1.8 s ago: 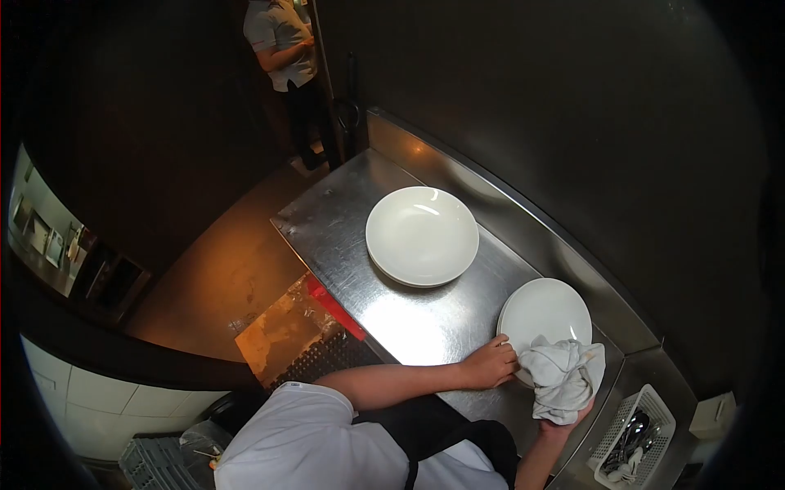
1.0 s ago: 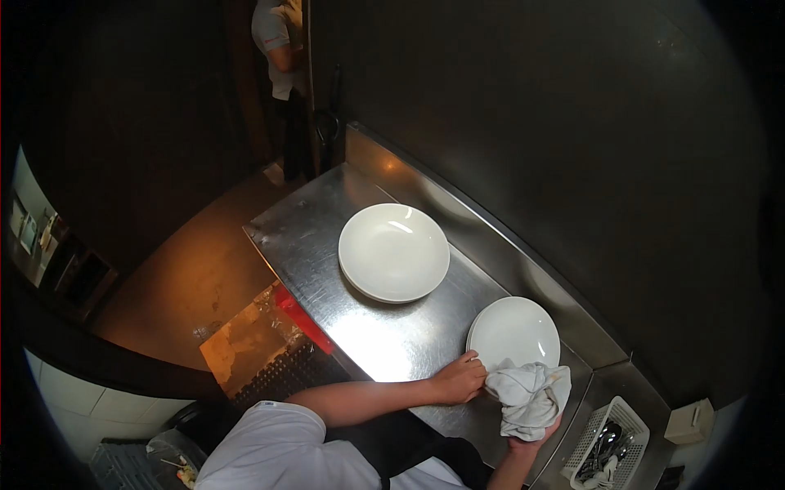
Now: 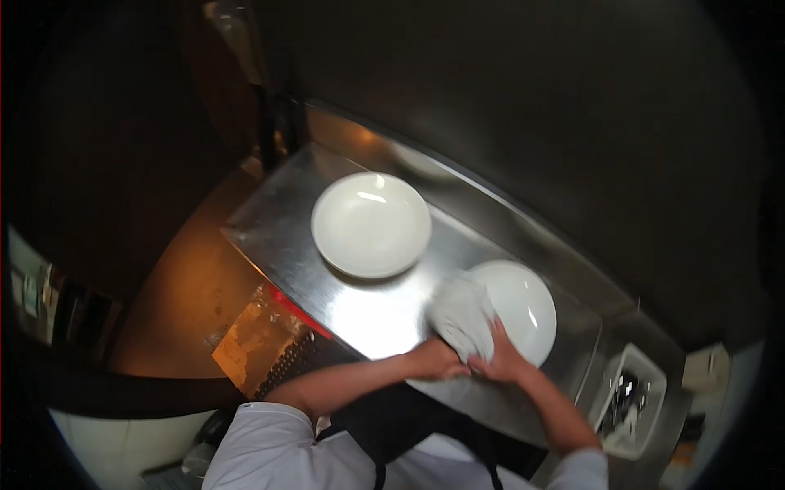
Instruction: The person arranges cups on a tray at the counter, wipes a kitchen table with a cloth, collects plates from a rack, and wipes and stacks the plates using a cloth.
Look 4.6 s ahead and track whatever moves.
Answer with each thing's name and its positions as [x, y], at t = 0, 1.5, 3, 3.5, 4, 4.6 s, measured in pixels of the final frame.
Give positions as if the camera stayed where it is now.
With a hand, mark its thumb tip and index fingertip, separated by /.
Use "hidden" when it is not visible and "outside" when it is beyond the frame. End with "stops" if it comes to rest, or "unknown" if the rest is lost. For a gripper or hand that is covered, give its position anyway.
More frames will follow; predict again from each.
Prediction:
white cloth: [462, 316] [465, 332] [506, 336] [557, 357] [558, 355] [475, 276]
white deep plate: [508, 315] [498, 316] [466, 238] [376, 229] stops
left hand: [465, 372]/[476, 355] [467, 355]/[451, 299] [449, 307]/[463, 297] [383, 278]/[388, 268] [411, 307]/[419, 277] [468, 372]/[468, 356]
right hand: [470, 359]/[484, 315] [461, 351]/[467, 331] [517, 320]/[510, 294] [540, 341]/[559, 311] [568, 355]/[563, 343] [481, 305]/[488, 278]

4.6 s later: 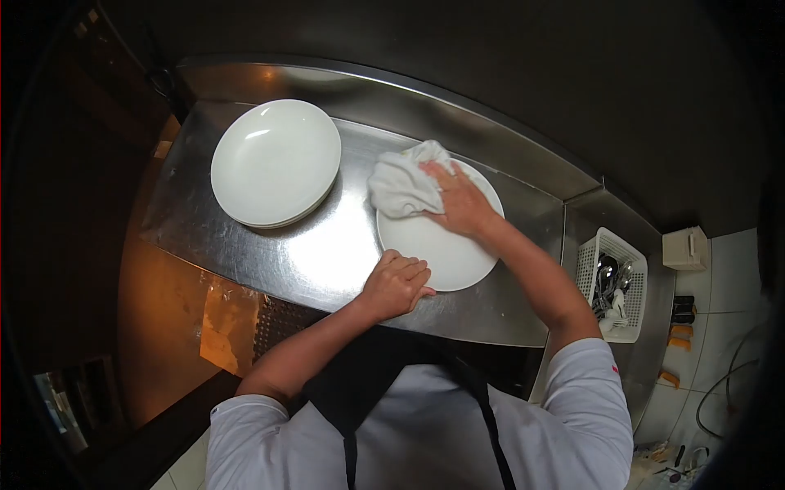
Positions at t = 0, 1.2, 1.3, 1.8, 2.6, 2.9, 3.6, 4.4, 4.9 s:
white cloth: [407, 180] [442, 270] [509, 266] [558, 292] [461, 282] [539, 216] [522, 258] [436, 188] [452, 201]
white deep plate: [439, 225] [451, 224] [449, 225] [515, 241] [459, 192] [300, 155] [274, 162] [285, 165] [285, 165]
white deep plate: hidden hidden hidden [454, 229] [454, 229] [454, 229] [454, 229] [431, 240] [432, 238]
left hand: [431, 293]/[426, 276] [424, 273]/[391, 219] [426, 285]/[424, 237] [465, 281]/[466, 270] [429, 281]/[446, 262] [311, 218]/[312, 199] [296, 223]/[292, 206] [410, 299]/[412, 282] [417, 306]/[400, 252]
right hand: [424, 211]/[423, 179] [477, 267]/[467, 258] [556, 268]/[527, 246] [504, 322]/[524, 302] [416, 260]/[429, 214] [560, 223]/[530, 200] [558, 230]/[538, 206] [440, 220]/[430, 194] [453, 224]/[454, 216]

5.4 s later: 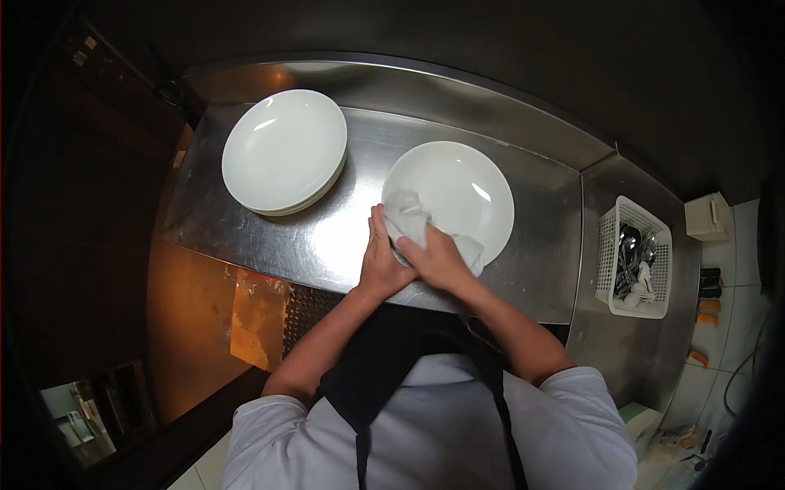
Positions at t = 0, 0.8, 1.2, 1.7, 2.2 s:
white cloth: [420, 228] [523, 205] [540, 180] [491, 151] [452, 225]
white deep plate: [448, 206] [467, 190] [488, 172] [404, 123] [302, 93]
left hand: [428, 260]/[372, 208] [482, 259]/[503, 233] [458, 265]/[450, 256] [380, 212]/[375, 184] [307, 165]/[301, 155]
right hand: [402, 242]/[405, 225] [530, 235]/[533, 200] [504, 145]/[491, 129] [468, 145]/[467, 127] [439, 230]/[435, 200]

